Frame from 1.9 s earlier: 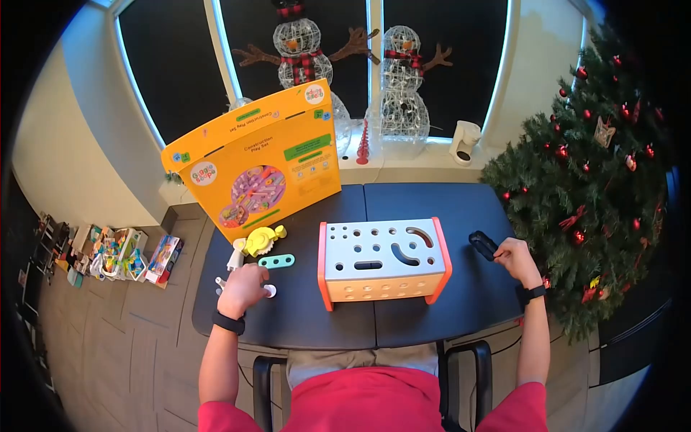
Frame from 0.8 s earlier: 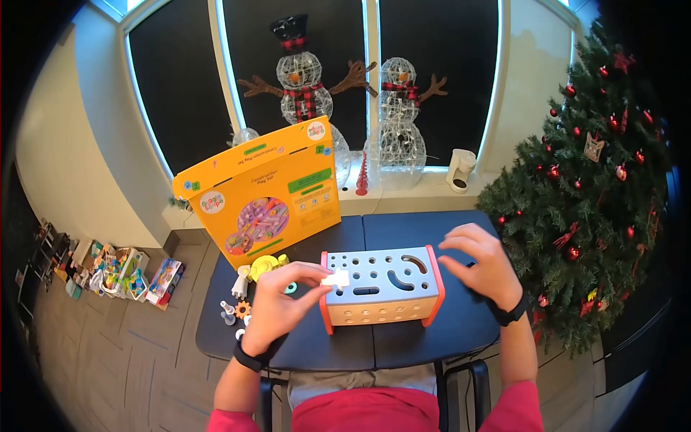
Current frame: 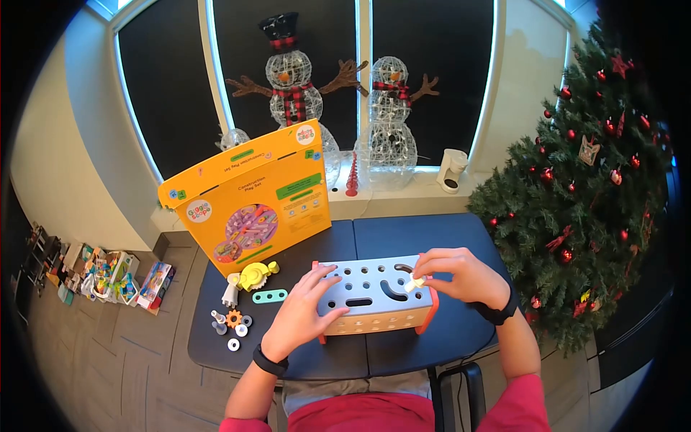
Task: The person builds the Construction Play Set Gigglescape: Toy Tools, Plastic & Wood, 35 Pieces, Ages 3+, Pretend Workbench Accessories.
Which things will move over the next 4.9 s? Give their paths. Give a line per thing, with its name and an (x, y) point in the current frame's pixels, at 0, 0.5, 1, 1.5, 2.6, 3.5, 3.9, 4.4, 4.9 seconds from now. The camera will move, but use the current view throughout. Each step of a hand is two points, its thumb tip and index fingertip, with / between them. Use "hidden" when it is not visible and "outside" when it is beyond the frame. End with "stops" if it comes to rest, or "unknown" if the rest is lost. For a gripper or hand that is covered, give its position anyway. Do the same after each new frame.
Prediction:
white toy bolt: (413, 284) (423, 291) (421, 293) (418, 293) (415, 298) stops
left hand: (344, 305)/(338, 278) (343, 311)/(336, 285) (338, 316)/(335, 288) (332, 324)/(334, 293) unknown
right hand: (428, 283)/(419, 274) (434, 290)/(423, 285) (432, 293)/(420, 292) (417, 295)/(421, 286) (418, 298)/(415, 291) (425, 297)/(410, 294) (414, 296)/(417, 289) (423, 287)/(420, 285) (418, 301)/(415, 297)

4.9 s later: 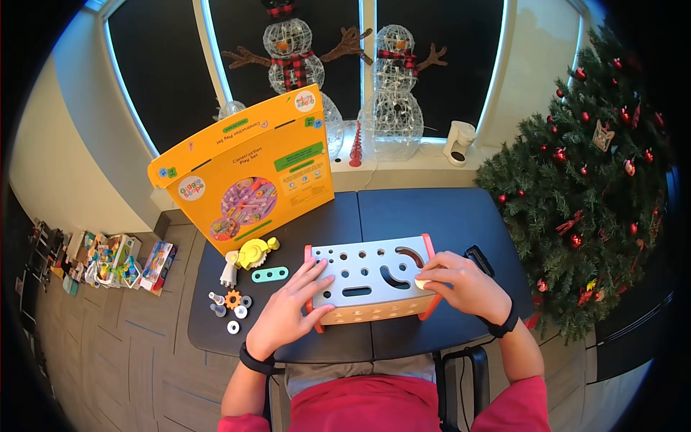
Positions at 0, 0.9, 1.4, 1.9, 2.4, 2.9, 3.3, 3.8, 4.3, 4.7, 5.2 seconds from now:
wooden toy toolbox with orange ends: (371, 279) (370, 280) (371, 268) (373, 265) (374, 267) (375, 269) (375, 268) (374, 268) (375, 260) (374, 255) (374, 254)
white toy bolt: (422, 282) (418, 287) (424, 280) (425, 283) (427, 290) (427, 292) (429, 289) (429, 291) (428, 265) stops
left hand: (331, 307)/(332, 277) (315, 281)/(314, 279) (320, 280)/(320, 273) (323, 283)/(320, 268) (322, 286)/(319, 272) (321, 289)/(319, 273) (321, 288)/(318, 271) (321, 289)/(318, 269) (317, 272)/(316, 257) (318, 254)/(320, 253) (316, 248)/(320, 251)
right hand: (427, 284)/(424, 279) (429, 285)/(421, 281) (424, 280)/(432, 272) (426, 273)/(443, 279) (430, 293)/(427, 287) (426, 286)/(442, 284) (425, 292)/(432, 281) (422, 288)/(435, 281) (432, 288)/(445, 259) (428, 280)/(434, 261) (428, 277)/(429, 258)

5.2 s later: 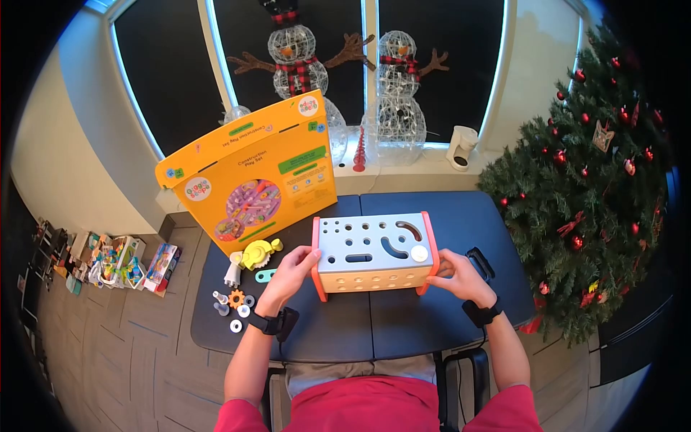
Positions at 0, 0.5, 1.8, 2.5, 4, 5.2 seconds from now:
wooden toy toolbox with orange ends: (375, 254) (375, 253) (375, 250) (376, 247) (382, 264) (379, 270)
left hand: (318, 248)/(322, 252) (315, 247)/(321, 250) (325, 290)/(325, 276) (324, 280)/(325, 269) (326, 270)/(330, 277) (272, 260)/(269, 256)
right hand: (428, 278)/(429, 259) (428, 276)/(429, 256) (428, 280)/(429, 256) (436, 255)/(433, 244) (445, 244)/(445, 260) (420, 249)/(422, 249)

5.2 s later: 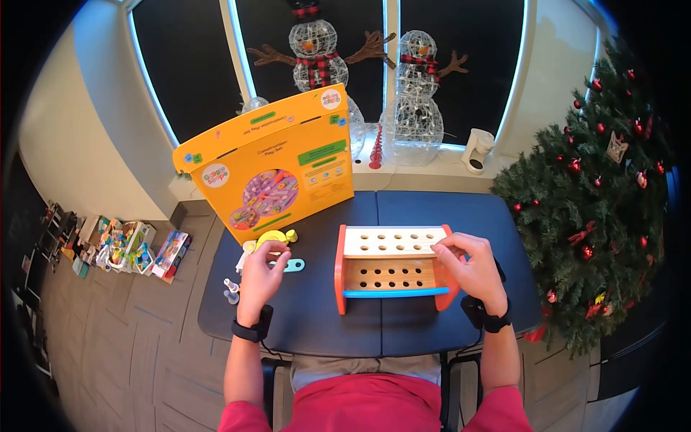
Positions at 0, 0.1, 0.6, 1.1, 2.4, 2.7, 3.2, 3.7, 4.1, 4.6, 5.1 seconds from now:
white toy bolt: hidden hidden (254, 299) (274, 276) hidden hidden hidden hidden hidden hidden hidden
white toy nut: (246, 315) (246, 315) (246, 315) (246, 315) (246, 315) (246, 315) (246, 315) (246, 315) (247, 313) (307, 295) (371, 273)
left hand: (287, 250)/(284, 246) (275, 254)/(272, 250) (255, 299)/(252, 291) (275, 273)/(274, 268) (338, 263)/(336, 257) (340, 264)/(341, 252) (328, 265)/(331, 241) (258, 290)/(256, 276) (248, 319)/(246, 305) (305, 301)/(307, 285) (364, 283)/(365, 258)
right hand: (437, 246)/(438, 246) (430, 246)/(432, 245) (400, 275)/(401, 273) (380, 290)/(381, 284) (374, 294)/(374, 291) (374, 293)/(374, 290) (376, 291)/(374, 285) (381, 285)/(379, 282) (385, 286)/(382, 283) (374, 294)/(370, 284) (375, 281)/(368, 267)

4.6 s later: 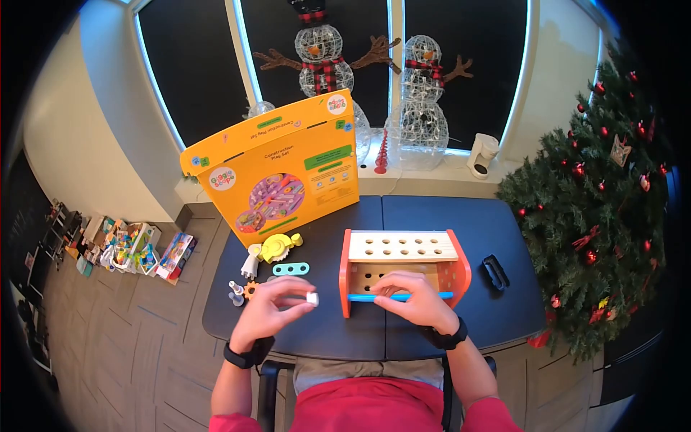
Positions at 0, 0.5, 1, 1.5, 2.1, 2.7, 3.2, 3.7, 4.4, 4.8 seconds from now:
white toy nut: (312, 298) (375, 276) (398, 259) (372, 287) (361, 310) (365, 271) (361, 262) stops
left hand: (309, 304)/(312, 288) (368, 287)/(370, 262) (380, 277)/(385, 251) (335, 254)/(336, 239) (324, 264)/(325, 259) (342, 264)/(347, 262) stops
right hand: (378, 298)/(374, 288) (380, 285)/(372, 270) (407, 263)/(397, 250) (377, 289)/(369, 280) (363, 303)/(356, 308) (368, 268)/(364, 264) (364, 256)/(362, 253) (363, 252)/(362, 255) (361, 262)/(360, 254) (359, 267)/(359, 255)

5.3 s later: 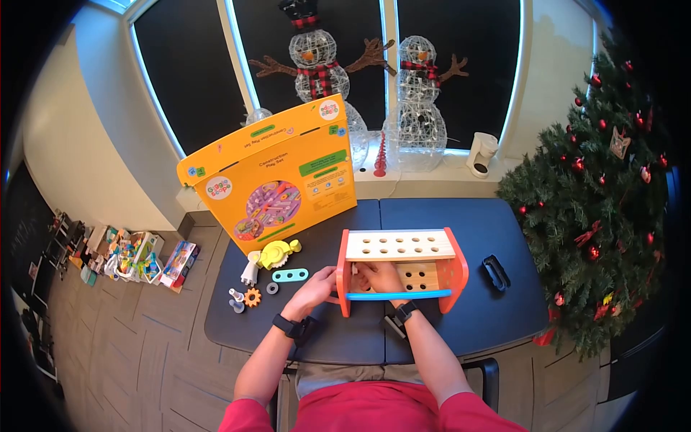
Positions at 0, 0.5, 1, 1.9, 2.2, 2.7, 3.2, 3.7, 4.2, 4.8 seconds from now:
left hand: (340, 265)/(345, 269) (340, 267)/(345, 271) (339, 266)/(346, 272) (339, 267)/(346, 271) (341, 267)/(346, 269) (337, 266)/(341, 270) (343, 267)/(345, 266) (342, 269)/(342, 265) (340, 268)/(341, 266) (269, 270)/(264, 265)
right hand: (358, 262)/(357, 262) (356, 260)/(358, 271) (359, 268)/(359, 263) (358, 269)/(357, 268) (358, 266)/(358, 270) (355, 272)/(356, 271) (353, 272)/(354, 269) (363, 293)/(359, 282) (372, 329)/(365, 316) (481, 274)/(479, 273)

